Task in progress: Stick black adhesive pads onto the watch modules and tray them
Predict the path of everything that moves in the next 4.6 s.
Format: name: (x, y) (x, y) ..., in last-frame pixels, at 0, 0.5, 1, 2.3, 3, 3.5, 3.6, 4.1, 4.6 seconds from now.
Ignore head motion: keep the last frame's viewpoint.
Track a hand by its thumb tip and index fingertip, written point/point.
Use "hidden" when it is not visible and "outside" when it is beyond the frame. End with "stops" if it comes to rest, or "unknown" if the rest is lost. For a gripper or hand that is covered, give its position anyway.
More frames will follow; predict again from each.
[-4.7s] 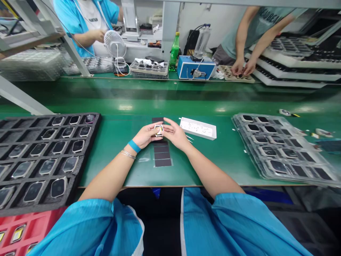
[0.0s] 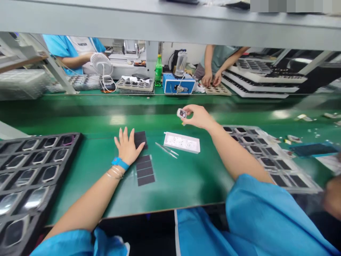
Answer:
watch module with yellow battery: (182, 114) (143, 145) (146, 151) (143, 147) (143, 147) (140, 145) (139, 145) (142, 148) (147, 153)
left hand: (144, 142)/(134, 130) (146, 153)/(147, 139) (151, 160)/(148, 145) (147, 156)/(142, 142) (146, 154)/(142, 141) (139, 149)/(140, 139) (139, 148)/(139, 138) (142, 150)/(144, 141) (147, 153)/(150, 147)
right hand: (184, 121)/(183, 114) (146, 151)/(147, 144) (149, 148)/(149, 150) (147, 152)/(146, 152) (152, 148)/(152, 151) (152, 151)/(148, 141) (143, 160)/(141, 149) (149, 147)/(150, 141) (148, 148)/(146, 141)

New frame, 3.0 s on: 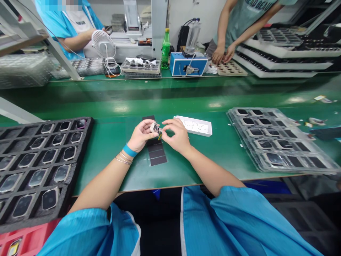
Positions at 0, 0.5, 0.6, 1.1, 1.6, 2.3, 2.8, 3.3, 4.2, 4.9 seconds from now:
watch module with yellow battery: (155, 128) (151, 126) (151, 126) (154, 129) (159, 134) (152, 135) (150, 134) (149, 133) (153, 136) (153, 138)
left hand: (158, 135)/(154, 123) (152, 129)/(151, 121) (151, 129)/(150, 120) (154, 131)/(155, 124) (159, 135)/(161, 129) (155, 132)/(155, 131) (152, 132)/(154, 129) (151, 131)/(153, 129) (155, 132)/(154, 130) (159, 134)/(157, 133)
right hand: (164, 129)/(164, 132) (163, 133)/(159, 123) (156, 141)/(152, 131) (162, 127)/(161, 123) (161, 129)/(158, 123) (161, 137)/(160, 138) (158, 139)/(158, 139) (158, 139)/(158, 140) (160, 133)/(162, 134) (156, 138)/(159, 134)

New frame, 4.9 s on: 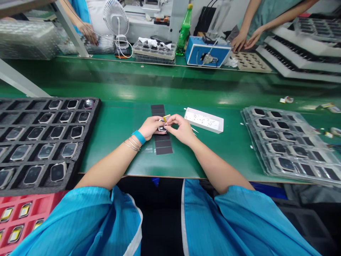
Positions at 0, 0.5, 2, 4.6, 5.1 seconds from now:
left hand: (168, 124)/(166, 123) (166, 124)/(166, 122) (167, 124)/(168, 121) outside (5, 120)/outside

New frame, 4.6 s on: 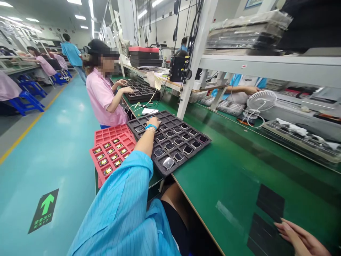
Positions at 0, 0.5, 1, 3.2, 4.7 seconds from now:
left hand: (160, 122)/(158, 119) (169, 121)/(162, 115) (285, 188)/(284, 162) (322, 230)/(325, 217) (326, 248)/(303, 213)

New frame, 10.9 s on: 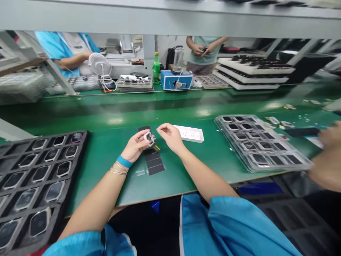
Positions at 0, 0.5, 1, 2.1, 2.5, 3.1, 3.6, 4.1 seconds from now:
watch module with yellow battery: (150, 138) (148, 138) (143, 134) (146, 143) (144, 144) (145, 143) (144, 142) (146, 145)
left hand: (151, 140)/(149, 131) (149, 139)/(148, 131) (143, 135)/(142, 127) (148, 141)/(149, 138) (147, 142)/(149, 138) (146, 139)/(149, 138) (148, 141)/(149, 137) (151, 141)/(150, 138)
right hand: (158, 129)/(158, 130) (152, 137)/(152, 138) (147, 144)/(148, 140) (153, 139)/(151, 137) (154, 147)/(153, 149) (151, 146)/(153, 147) (152, 137)/(153, 140) (150, 142)/(155, 141)

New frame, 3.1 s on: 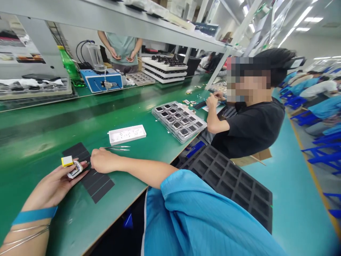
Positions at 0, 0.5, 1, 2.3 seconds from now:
watch module with yellow battery: (75, 169) (73, 169) (76, 172) (84, 167)
black adhesive pad: (90, 167) (80, 162) (77, 169) hidden
left hand: (76, 164)/(79, 161) (79, 164)/(79, 159) (83, 163)/(82, 159) (87, 170)/(89, 157)
right hand: (91, 167)/(95, 167) (81, 159)/(85, 161) (78, 167)/(88, 161) (83, 155)/(83, 157)

